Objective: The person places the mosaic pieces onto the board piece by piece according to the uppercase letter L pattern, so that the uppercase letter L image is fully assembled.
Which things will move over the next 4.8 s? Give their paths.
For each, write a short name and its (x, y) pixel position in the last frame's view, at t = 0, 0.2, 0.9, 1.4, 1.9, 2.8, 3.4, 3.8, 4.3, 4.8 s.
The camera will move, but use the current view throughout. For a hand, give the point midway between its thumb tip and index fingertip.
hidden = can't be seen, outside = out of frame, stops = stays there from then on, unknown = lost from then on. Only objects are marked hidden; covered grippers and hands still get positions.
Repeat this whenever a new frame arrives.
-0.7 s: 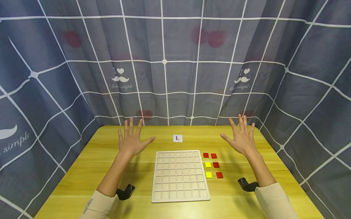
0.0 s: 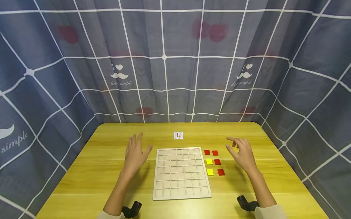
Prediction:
red square mosaic tile: (221, 172) (221, 172) (221, 172) (220, 169) (204, 156) (174, 155) stops
left hand: (145, 141) (149, 150) (156, 161) (158, 163) unknown
right hand: (227, 143) (225, 155) (221, 172) (220, 171) (203, 158) (172, 156) (175, 155) (199, 146) (215, 151) (215, 154)

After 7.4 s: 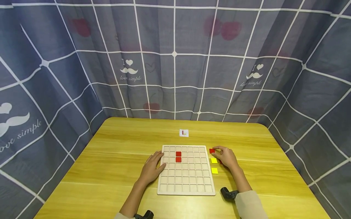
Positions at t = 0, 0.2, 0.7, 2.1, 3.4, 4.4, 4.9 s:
red square mosaic tile: (212, 151) (212, 151) (199, 151) (179, 166) stops
red square mosaic tile: (222, 161) (222, 161) (222, 161) (222, 161) (222, 161) (184, 167) (179, 172)
right hand: (212, 152) (211, 152) (199, 154) (183, 167) (223, 163) (185, 170) (178, 174)

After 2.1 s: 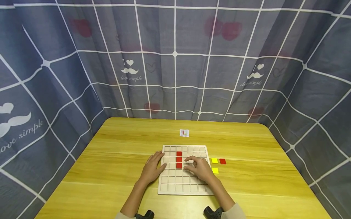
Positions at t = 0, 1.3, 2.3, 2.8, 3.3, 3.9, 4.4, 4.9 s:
red square mosaic tile: (223, 161) (223, 161) (185, 167) (179, 172) stops
right hand: (183, 167) (223, 163) (185, 170) (178, 174) (185, 171) (213, 161) stops

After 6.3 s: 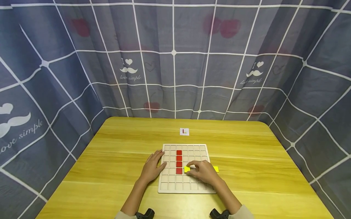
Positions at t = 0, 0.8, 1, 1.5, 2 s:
right hand: (186, 172) (195, 169) (206, 168) (214, 169) unknown

